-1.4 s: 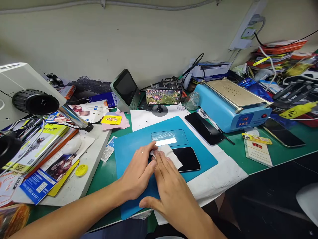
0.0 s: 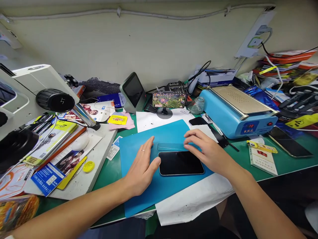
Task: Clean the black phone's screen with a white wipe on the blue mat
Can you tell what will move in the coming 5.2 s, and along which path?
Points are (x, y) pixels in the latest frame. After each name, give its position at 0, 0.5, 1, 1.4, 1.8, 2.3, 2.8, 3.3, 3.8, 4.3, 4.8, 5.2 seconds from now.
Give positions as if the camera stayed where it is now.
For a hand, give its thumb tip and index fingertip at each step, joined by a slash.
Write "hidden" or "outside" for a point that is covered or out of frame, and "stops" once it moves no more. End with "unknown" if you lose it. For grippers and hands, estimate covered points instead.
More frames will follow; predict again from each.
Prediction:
white wipe: (204, 131) (204, 131) (204, 131) (204, 131) (204, 131) (204, 131) (204, 131) (204, 131) (204, 131) (204, 131) (203, 139) (196, 155)
clear glass screen protector: (174, 146) (181, 162) stops
left hand: (158, 157)/(153, 138) (166, 171)/(166, 150) (166, 169)/(165, 152) (164, 169)/(165, 153) (167, 172)/(165, 154) stops
right hand: (186, 145)/(182, 146) (191, 171)/(186, 152) (190, 171)/(183, 155) (190, 171)/(184, 157) (191, 172)/(183, 158) (191, 172)/(184, 158) (191, 171)/(184, 158) (191, 172)/(183, 159) (191, 173)/(183, 157) (202, 147)/(198, 138) (201, 144)/(197, 147) (194, 172)/(187, 163)

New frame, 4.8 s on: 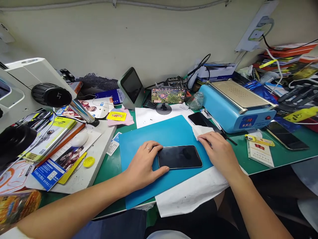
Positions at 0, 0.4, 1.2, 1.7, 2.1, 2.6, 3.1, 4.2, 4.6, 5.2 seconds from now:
white wipe: (203, 132) (196, 148) (191, 153) (170, 151) (187, 147) (176, 147) (173, 145) (173, 149) (198, 151) (169, 156)
left hand: (167, 166)/(165, 148) (167, 165)/(166, 148) (167, 166)/(165, 149) (165, 164)/(165, 149) (166, 166)/(164, 142) (166, 166)/(164, 140) (166, 166)/(164, 140) (167, 166)/(164, 143) stops
right hand: (200, 138)/(196, 141) (194, 164)/(187, 157) (196, 163)/(184, 156) (171, 166)/(158, 164) (190, 159)/(178, 156) (182, 158)/(169, 159) (174, 159)/(162, 158) (179, 162)/(166, 164) (205, 168)/(192, 163) (172, 179)/(159, 181)

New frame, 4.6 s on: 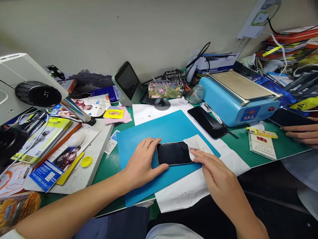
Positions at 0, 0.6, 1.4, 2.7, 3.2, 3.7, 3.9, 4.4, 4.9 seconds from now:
white wipe: (198, 147) (168, 153) (199, 147) (175, 150) (186, 148) (189, 149) (189, 149) (190, 149) (184, 151)
right hand: (205, 164)/(192, 159) (172, 177)/(159, 178) (208, 164)/(195, 152) (171, 173)/(168, 152) (183, 163)/(182, 140) (211, 136)/(215, 128) (211, 135)/(214, 129) (180, 172)/(179, 152) (173, 173)/(174, 151)

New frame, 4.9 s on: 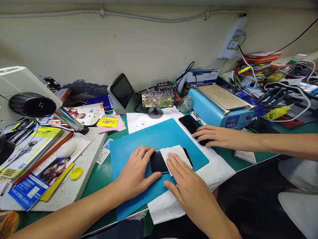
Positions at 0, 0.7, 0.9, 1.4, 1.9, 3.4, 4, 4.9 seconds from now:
white wipe: (175, 157) (174, 151) (176, 152) (175, 153) (174, 154) (183, 149) (162, 156) (169, 134)
right hand: (165, 179)/(166, 158) (168, 168)/(164, 151) (167, 174)/(165, 153) (167, 172)/(164, 152) (163, 180)/(163, 155) (174, 170)/(173, 150) (160, 178)/(152, 164) (155, 161)/(152, 157)

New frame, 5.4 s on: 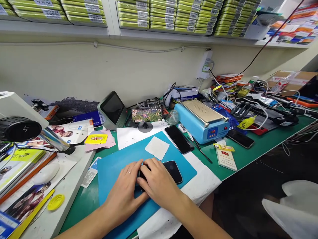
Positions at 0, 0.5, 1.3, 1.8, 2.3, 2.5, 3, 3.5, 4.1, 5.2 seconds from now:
white wipe: (157, 147) (157, 147) (157, 147) (157, 147) (157, 147) (157, 147) (157, 147) (157, 147) (157, 147) (165, 170)
clear glass screen protector: (162, 175) (162, 175) (162, 175) (162, 175) (158, 177) (158, 176) (157, 167) (153, 152) stops
left hand: (145, 186)/(145, 161) (147, 186)/(146, 163) (146, 186)/(143, 158) (148, 186)/(142, 157) (147, 187)/(142, 159) (147, 187)/(142, 160) (144, 182)/(139, 159) (145, 181)/(136, 154) (146, 184)/(147, 167) (147, 190)/(147, 168)
right hand: (139, 176)/(139, 173) (137, 176)/(139, 171) (135, 174)/(139, 170) (136, 174)/(139, 170) (149, 183)/(148, 176) (162, 184)/(161, 179) (161, 167)/(158, 169) (160, 145)/(154, 141) (161, 142)/(162, 136) (167, 183)/(161, 179)

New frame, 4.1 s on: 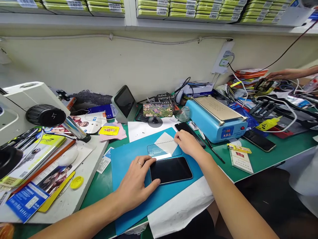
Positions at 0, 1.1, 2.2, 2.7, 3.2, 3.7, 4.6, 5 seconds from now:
white wipe: (166, 143) (176, 166) (160, 177) (167, 176) (169, 169) (162, 162) (183, 170) (185, 170)
left hand: (156, 177)/(157, 161) (157, 182)/(158, 162) (156, 180)/(159, 184) (151, 168)/(152, 174) (152, 171)/(156, 159) (153, 169)/(156, 156) (156, 171)/(157, 160) (157, 173)/(159, 162)
right hand: (171, 138)/(172, 133) (178, 178)/(172, 174) (163, 178)/(161, 186) (171, 166)/(171, 174) (153, 190)/(156, 166) (141, 197)/(146, 160) (168, 201)/(174, 163) (169, 198)/(176, 165)

